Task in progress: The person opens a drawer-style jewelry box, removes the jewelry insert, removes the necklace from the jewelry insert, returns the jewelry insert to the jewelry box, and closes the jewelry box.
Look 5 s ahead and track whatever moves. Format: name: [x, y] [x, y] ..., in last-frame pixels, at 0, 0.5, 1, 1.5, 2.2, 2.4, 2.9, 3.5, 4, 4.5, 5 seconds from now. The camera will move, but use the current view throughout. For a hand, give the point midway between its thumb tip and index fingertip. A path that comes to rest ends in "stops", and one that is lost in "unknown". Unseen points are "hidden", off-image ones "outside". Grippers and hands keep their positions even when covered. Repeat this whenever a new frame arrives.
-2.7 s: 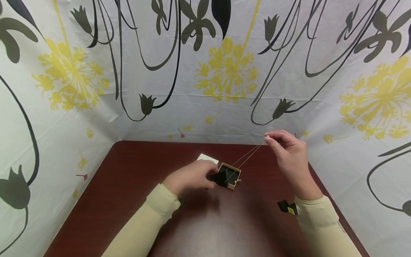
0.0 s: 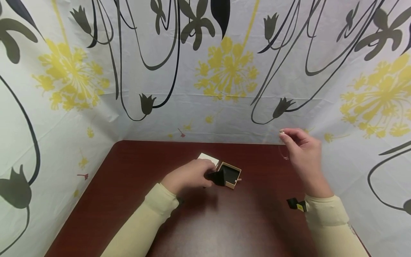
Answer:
thin gold necklace with pendant: [281, 145] [267, 154] [278, 147] [283, 142] [283, 146] [285, 144] [281, 143] [285, 143] stops
right hand: [284, 133] [283, 135] [288, 132] [290, 131] [293, 129] [293, 129] [293, 127] [295, 129] [295, 131] stops

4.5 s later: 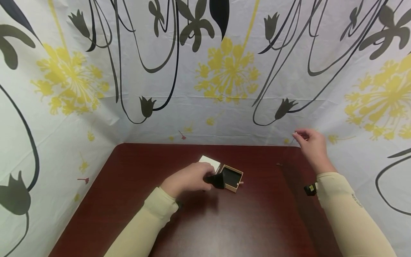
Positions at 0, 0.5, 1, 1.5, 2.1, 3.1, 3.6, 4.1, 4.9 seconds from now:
thin gold necklace with pendant: [288, 147] [287, 148] [286, 149] [286, 151] [284, 153] [282, 155] [281, 156] [280, 158] [279, 160]
right hand: [299, 133] [298, 134] [296, 136] [294, 138] [293, 141] [289, 146] [287, 148] [285, 151] [284, 155]

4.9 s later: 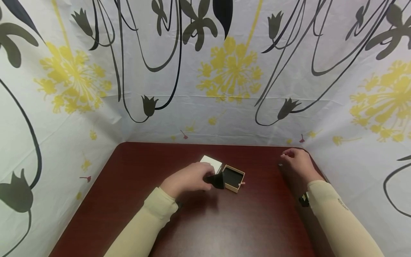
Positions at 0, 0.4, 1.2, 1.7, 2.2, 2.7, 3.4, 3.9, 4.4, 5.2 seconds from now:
right hand: [286, 155] [285, 157] [283, 161] [282, 162] [283, 164] [282, 164] [280, 162] [273, 160] [270, 167] [267, 171]

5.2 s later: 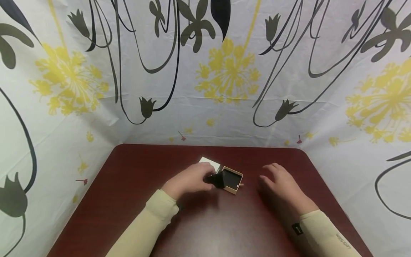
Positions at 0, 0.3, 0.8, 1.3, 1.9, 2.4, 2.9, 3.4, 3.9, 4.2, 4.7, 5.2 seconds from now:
black jewelry insert: [216, 181] [220, 178] [226, 175] [231, 177] [233, 178] [234, 179] [234, 180] [234, 181] [234, 181] [234, 181] [230, 179] [230, 179]
left hand: [217, 183] [221, 179] [227, 176] [232, 174] [233, 176] [233, 178] [234, 179] [234, 181] [234, 181] [235, 180] [234, 176] [220, 172]
right hand: [265, 173] [265, 173] [265, 174] [265, 174] [267, 175] [267, 176] [267, 176] [266, 177] [266, 178] [266, 178] [264, 180] [262, 182]

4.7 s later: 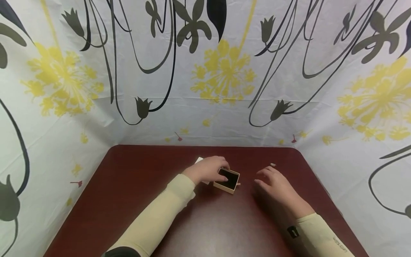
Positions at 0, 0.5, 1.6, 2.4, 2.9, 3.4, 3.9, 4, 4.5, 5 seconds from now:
left hand: [231, 175] [217, 172] stops
right hand: [260, 179] [258, 181] [255, 181] [245, 184] [242, 185] stops

